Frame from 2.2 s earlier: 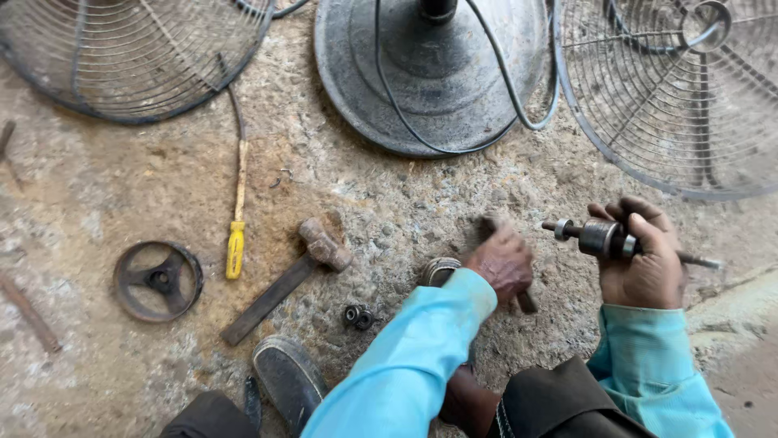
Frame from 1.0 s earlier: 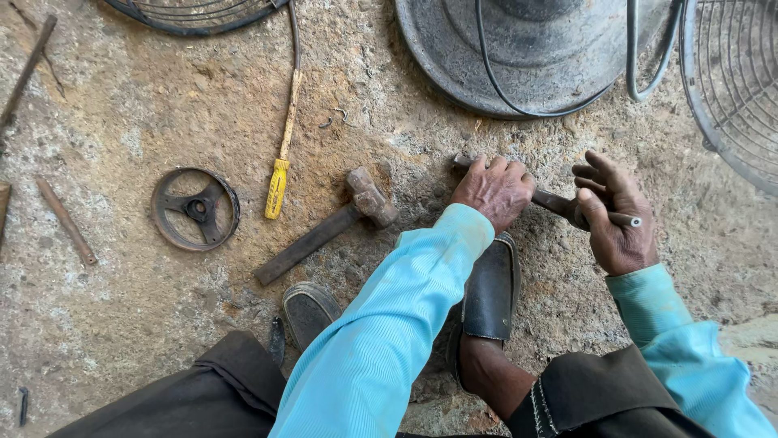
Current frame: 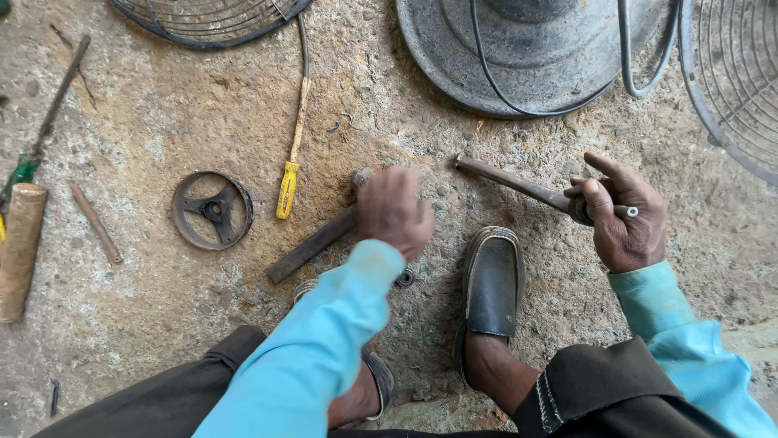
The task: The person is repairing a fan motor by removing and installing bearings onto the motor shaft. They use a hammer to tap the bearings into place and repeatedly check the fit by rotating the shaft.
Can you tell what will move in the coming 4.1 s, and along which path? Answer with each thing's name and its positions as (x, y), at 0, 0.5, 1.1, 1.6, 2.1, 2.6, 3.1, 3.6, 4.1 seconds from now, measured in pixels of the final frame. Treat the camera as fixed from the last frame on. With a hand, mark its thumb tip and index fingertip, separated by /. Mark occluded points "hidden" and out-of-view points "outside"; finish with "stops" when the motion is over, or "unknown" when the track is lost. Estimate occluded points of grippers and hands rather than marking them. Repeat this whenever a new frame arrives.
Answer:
motor rotor shaft with bearings: (586, 209) (588, 217) (591, 217) (610, 215) (626, 197) (599, 201) (591, 203) stops
rusty club hammer: (333, 231) (335, 238) (526, 231) (445, 233) (364, 234) (370, 229) stops
left hand: (420, 199)/(418, 181) (351, 240)/(338, 229) (523, 256)/(530, 253) (441, 243)/(431, 258) (429, 211)/(426, 207) (509, 192)/(510, 187) (525, 187)/(525, 185) (515, 179)/(525, 161) (395, 231)/(377, 215)
right hand: (593, 184)/(589, 156) (595, 186)/(595, 153) (601, 197)/(637, 137) (654, 186)/(652, 158) (684, 191)/(683, 171) (632, 194)/(624, 178) (616, 203)/(608, 186) (608, 213)/(604, 200) (607, 216)/(605, 199)

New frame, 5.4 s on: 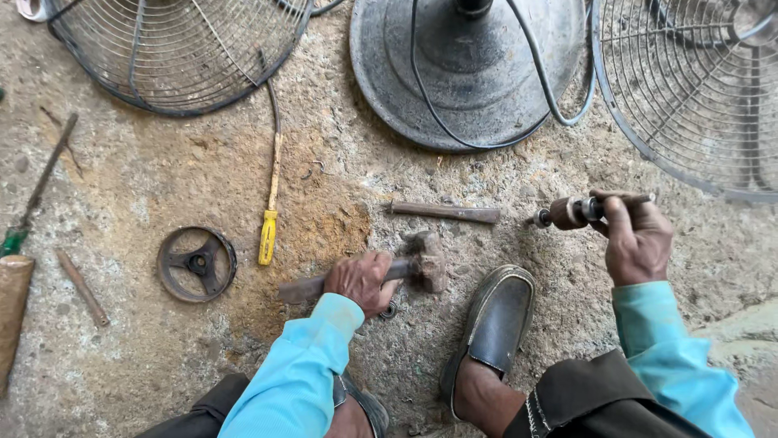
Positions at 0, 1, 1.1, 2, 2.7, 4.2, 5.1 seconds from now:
motor rotor shaft with bearings: (570, 213) (541, 213) (538, 213) (534, 216) (541, 218) (550, 210) (542, 216)
rusty club hammer: (368, 276) (360, 258) (360, 258) (366, 258) (479, 244) (367, 261) (377, 262)
flat steel chisel: (444, 212) (461, 200) (459, 197) (465, 204) stops
left hand: (395, 278)/(388, 264) (458, 202)/(461, 209) (461, 203)/(467, 204) (383, 275)/(370, 249) (472, 260)/(480, 266) (459, 208)/(464, 208) (399, 278)/(383, 256)
right hand: (612, 202)/(604, 197) (561, 207)/(564, 207) (552, 209)/(558, 210) (542, 216)/(547, 205) (545, 231)/(550, 215) (571, 206)/(575, 201) (548, 222)/(557, 213)

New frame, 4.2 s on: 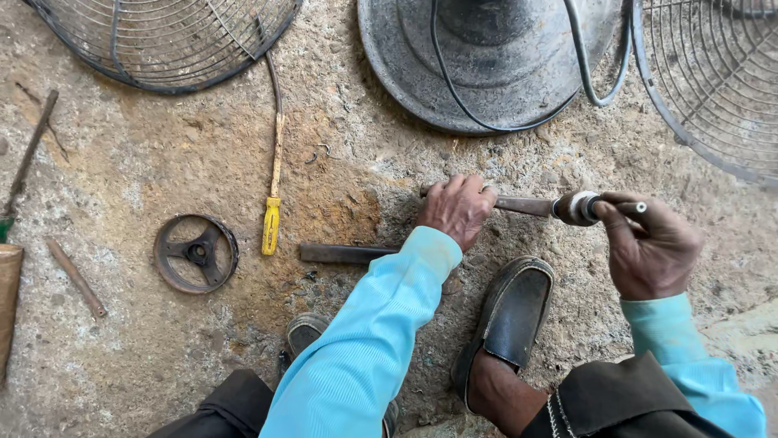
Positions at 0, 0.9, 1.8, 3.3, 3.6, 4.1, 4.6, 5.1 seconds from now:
motor rotor shaft with bearings: (577, 208) (569, 215) (582, 216) (564, 208) (563, 208) (573, 214) (583, 221) (607, 222)
rusty club hammer: (376, 255) (387, 257) (502, 235) (370, 265) (370, 265) (390, 267) (511, 255) (512, 258)
left hand: (475, 200)/(481, 201) (408, 273)/(392, 249) (501, 238)/(483, 240) (479, 193)/(484, 195) (487, 199)/(489, 198) (425, 286)/(402, 258) (501, 272)/(494, 283) (508, 265)/(496, 266)
right hand: (603, 204)/(607, 199) (576, 222)/(587, 212) (581, 225)/(595, 211) (585, 209)/(594, 203) (584, 209)/(594, 205) (591, 213)/(601, 207) (598, 222)/(611, 209) (611, 222)/(625, 208)

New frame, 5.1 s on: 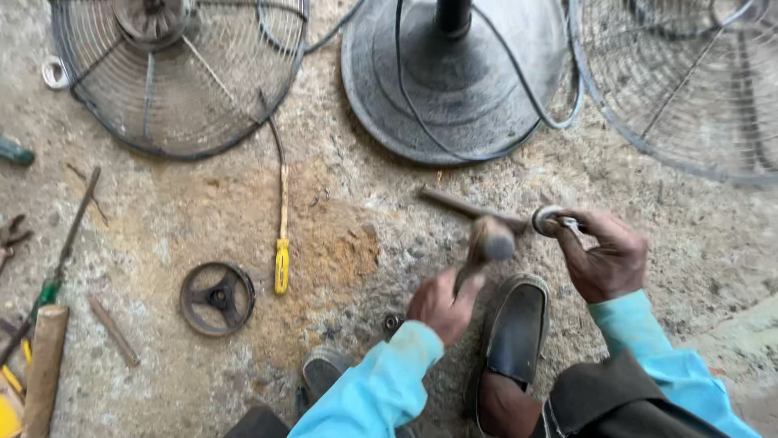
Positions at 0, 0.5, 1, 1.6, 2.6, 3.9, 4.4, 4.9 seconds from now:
motor rotor shaft with bearings: (548, 221) (544, 201) (529, 203) (508, 211) (503, 218) (541, 213) (566, 278) outside
rusty club hammer: (473, 266) (360, 295) (360, 295) (360, 295) (382, 296) (374, 298) (358, 306) (358, 306)
flat steel chisel: (473, 209) (473, 209) (444, 217) (447, 215) (424, 205) stops
left hand: (473, 274)/(468, 278) (440, 235)/(441, 236) (448, 218)/(450, 217) (453, 219)/(455, 214) (405, 301)/(391, 289) (401, 299)/(383, 286) (524, 335)/(514, 277) outside
right hand: (551, 221)/(560, 206) (576, 190)/(577, 181) (559, 189)/(565, 186) (525, 210)/(533, 203) (513, 222)/(521, 215) (592, 190)/(586, 192) (679, 239)/(636, 246) (704, 402)/(658, 361)

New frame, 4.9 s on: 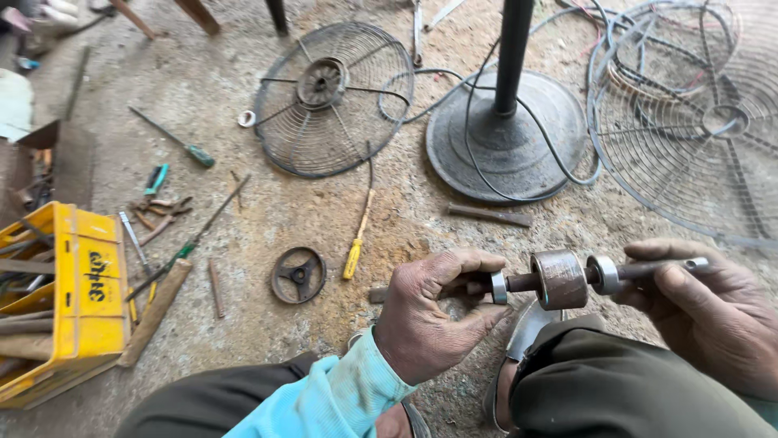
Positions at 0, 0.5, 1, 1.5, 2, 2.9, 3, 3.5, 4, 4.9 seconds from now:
motor rotor shaft with bearings: (559, 280) (550, 329) (521, 311) (508, 237) (539, 230) (553, 254) (553, 256) (539, 252) (537, 275) (615, 216)
flat steel chisel: (489, 215) (489, 215) (489, 215) (489, 215) (489, 215) (489, 215) (489, 215) (489, 215) (489, 215) (489, 182)
left hand: (503, 312)/(502, 265) (465, 394)/(462, 334) (422, 377)/(417, 314) (434, 221)/(440, 181) (510, 190)/(525, 176) (516, 234)/(534, 207) (521, 239)/(537, 208) (500, 247)/(510, 215) (492, 256)/(506, 229) (487, 182)/(493, 167)
right hand: (668, 267)/(640, 249) (667, 334)/(683, 291) (642, 305)/(633, 276) (577, 271)/(573, 257) (542, 288)/(535, 283) (549, 304)/(542, 294) (551, 303)/(540, 284) (585, 297)/(587, 266) (586, 319)/(581, 302) (655, 217)/(648, 206)

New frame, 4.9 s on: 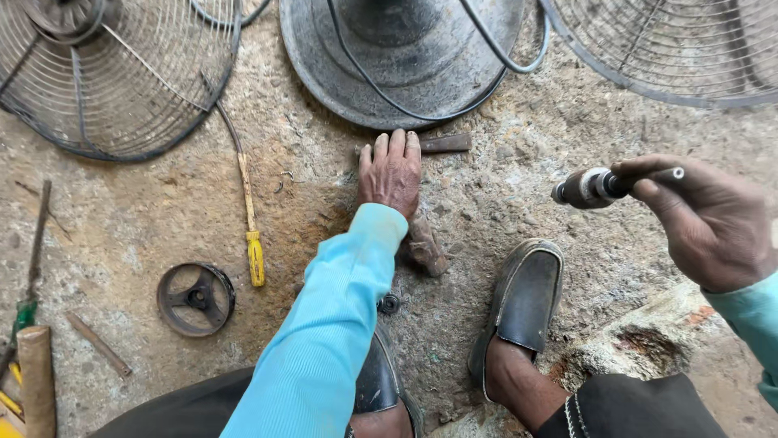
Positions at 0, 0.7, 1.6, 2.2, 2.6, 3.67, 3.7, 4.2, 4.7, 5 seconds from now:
motor rotor shaft with bearings: (588, 189) (580, 198) (564, 198) (555, 201) (557, 206) (559, 204) (560, 199) (575, 204) (586, 190) (584, 184)
rusty club hammer: (413, 247) (413, 247) (413, 247) (413, 247) (371, 261) (485, 250) (490, 234) (440, 262) (456, 247) (456, 247)
flat steel chisel: (413, 146) (483, 172) (485, 178) (479, 180) (489, 185) (489, 185) (489, 185) (489, 185) (468, 159) (467, 158)
left hand: (410, 155)/(411, 131) (489, 175)/(488, 179) (501, 181)/(500, 181) (488, 186)/(488, 169) (387, 289)/(367, 256) (507, 245)/(502, 246) (510, 236)/(500, 245) (447, 274)/(431, 279) (457, 174)/(463, 157) (467, 168)/(468, 165)
right hand: (643, 185)/(631, 168) (624, 193)/(616, 180) (590, 209)/(585, 200) (574, 216)/(570, 200) (571, 218)/(571, 204) (568, 218)/(567, 201) (567, 220)/(567, 204) (606, 197)/(604, 176) (636, 156)/(639, 151) (619, 169)/(622, 158)

